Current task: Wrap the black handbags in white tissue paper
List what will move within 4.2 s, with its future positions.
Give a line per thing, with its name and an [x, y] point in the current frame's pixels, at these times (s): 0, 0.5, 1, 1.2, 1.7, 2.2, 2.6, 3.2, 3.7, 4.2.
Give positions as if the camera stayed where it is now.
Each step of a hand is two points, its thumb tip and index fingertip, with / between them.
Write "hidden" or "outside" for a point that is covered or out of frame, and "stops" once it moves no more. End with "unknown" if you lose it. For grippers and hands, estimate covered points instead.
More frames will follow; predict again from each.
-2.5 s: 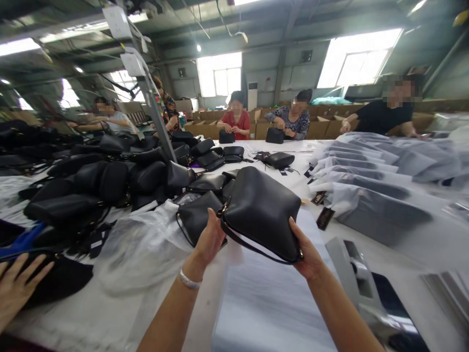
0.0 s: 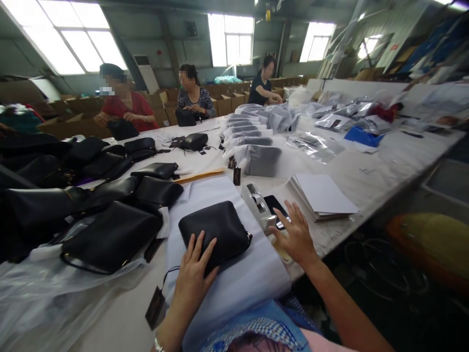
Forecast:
black handbag: [215, 235] [215, 234] [216, 232] [216, 234] [216, 231] [215, 231] [218, 241] [218, 241] [218, 241] [218, 246]
white tissue paper sheet: [224, 256] [224, 256] [224, 256] [224, 256] [223, 230] [219, 229] [220, 215] [218, 221] [219, 212] [217, 221]
left hand: [212, 264]/[215, 239] [212, 262]/[215, 239] [207, 266]/[214, 238] [206, 267]/[214, 238] [208, 254]/[215, 242] [208, 255]/[210, 238] [196, 214]/[196, 191] [197, 226]/[201, 199] [189, 221]/[190, 214] [189, 236]/[194, 232]
right hand: [271, 227]/[274, 210] [284, 249]/[283, 243] [264, 215]/[263, 210] [238, 197]/[237, 197] [210, 190]/[209, 186] [210, 187]/[208, 189] [222, 210]/[214, 212] [216, 218]/[211, 210] [238, 219]/[237, 206] [240, 237]/[243, 221]

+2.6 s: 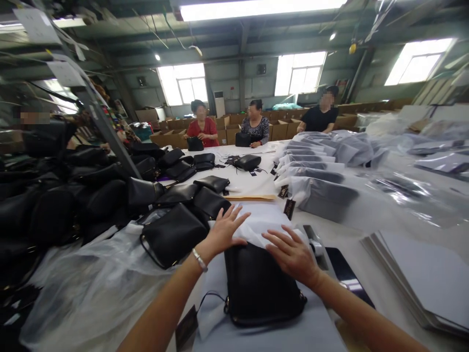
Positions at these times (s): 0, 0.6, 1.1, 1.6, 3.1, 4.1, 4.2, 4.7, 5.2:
black handbag: [262, 282] [262, 282] [262, 282] [262, 292] [260, 290] [259, 291] [259, 293] [259, 285] [260, 290]
white tissue paper sheet: [264, 249] [260, 256] [263, 246] [260, 256] [259, 313] [257, 320] [258, 319] [259, 285] [258, 278]
left hand: [244, 242]/[249, 218] [242, 256]/[251, 227] [236, 248]/[238, 240] [235, 266]/[240, 264] [251, 320]/[263, 298] [263, 332]/[265, 303] [266, 337]/[264, 304] [249, 320]/[258, 316] [246, 321]/[268, 302]
right hand: [273, 249]/[264, 248] [264, 256]/[260, 243] [293, 269]/[293, 251] [290, 295]/[294, 271] outside outside outside [291, 326]/[289, 303] [287, 306]/[271, 293]

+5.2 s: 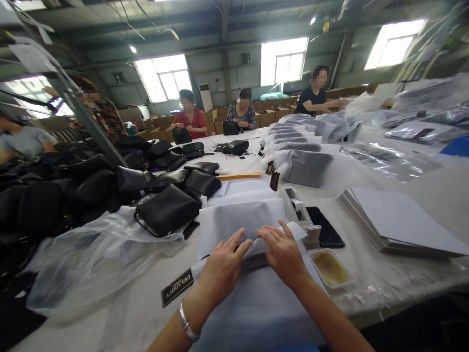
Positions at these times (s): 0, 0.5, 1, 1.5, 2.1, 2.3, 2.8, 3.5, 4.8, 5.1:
strip of clear tape: hidden hidden hidden hidden hidden hidden [312, 218] [327, 241] [259, 210] [259, 210]
left hand: [235, 260]/[253, 243] [232, 259]/[245, 234] [225, 233]/[228, 232] [231, 227]/[235, 219] [246, 246]/[252, 229] stops
right hand: [269, 244]/[255, 236] [266, 231]/[259, 230] [262, 228]/[261, 225] [257, 223]/[260, 224] [303, 215]/[305, 208] [310, 220]/[310, 221] [318, 222]/[316, 222] [340, 243]/[334, 240] [300, 203]/[301, 201] [305, 216]/[304, 220]

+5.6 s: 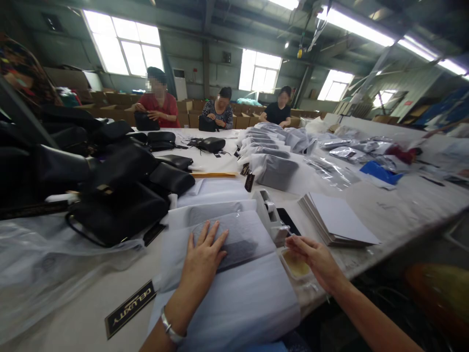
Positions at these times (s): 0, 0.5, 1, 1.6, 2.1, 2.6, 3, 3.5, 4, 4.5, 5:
strip of clear tape: [287, 236] [295, 232] [229, 217] [198, 207] [209, 188] [193, 215] [194, 216] [209, 220] stops
left hand: [219, 249]/[227, 232] [219, 248]/[227, 231] [195, 231]/[201, 212] [192, 231]/[191, 210] [192, 231]/[192, 212] [192, 231]/[192, 213] [192, 233]/[191, 213] [192, 232]/[191, 212] [209, 233]/[213, 222] [209, 235]/[211, 219] [209, 230]/[214, 219]
right hand: [294, 237]/[288, 239] [307, 237]/[296, 232] [241, 228]/[227, 216] [205, 223]/[193, 199] [220, 185]/[207, 186] [208, 226]/[188, 212] [206, 226]/[184, 210] [214, 203]/[210, 188] [230, 242]/[222, 225] [220, 237]/[214, 219] [218, 237]/[213, 220]

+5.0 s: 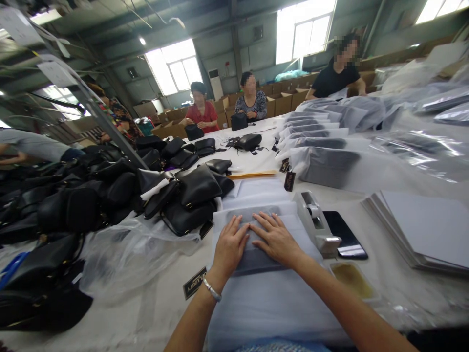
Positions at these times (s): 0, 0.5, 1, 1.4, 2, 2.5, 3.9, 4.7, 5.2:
strip of clear tape: hidden hidden hidden hidden [323, 231] [333, 246] [246, 228] [245, 227] [244, 225]
left hand: [245, 235]/[249, 225] [245, 234]/[248, 233] [244, 237]/[248, 229] [244, 239]/[244, 237] [243, 239]/[242, 237] [243, 240]/[242, 237] [239, 242]/[234, 222] stops

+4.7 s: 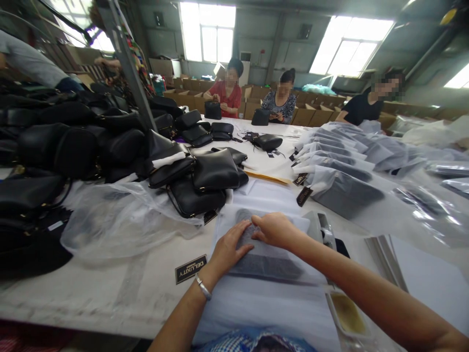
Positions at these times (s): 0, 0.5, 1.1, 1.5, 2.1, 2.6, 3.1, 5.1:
black handbag: [264, 249] [263, 249] [266, 248] [272, 250] [270, 249] [274, 215] [304, 200] [340, 179]
white tissue paper sheet: [264, 249] [263, 249] [266, 248] [272, 250] [270, 249] [275, 214] [304, 199] [338, 178]
left hand: [251, 246]/[250, 223] [251, 246]/[250, 223] [250, 245]/[251, 225] [261, 242]/[261, 223] [266, 249]/[265, 230] [244, 232]/[236, 209] [272, 202]/[263, 184] unknown
right hand: [254, 236]/[256, 225] [252, 236]/[254, 223] [259, 224]/[266, 217] [287, 237]/[284, 232] [292, 277]/[277, 250] [293, 225]/[294, 205] [338, 214]/[335, 194] [325, 184]/[324, 191]

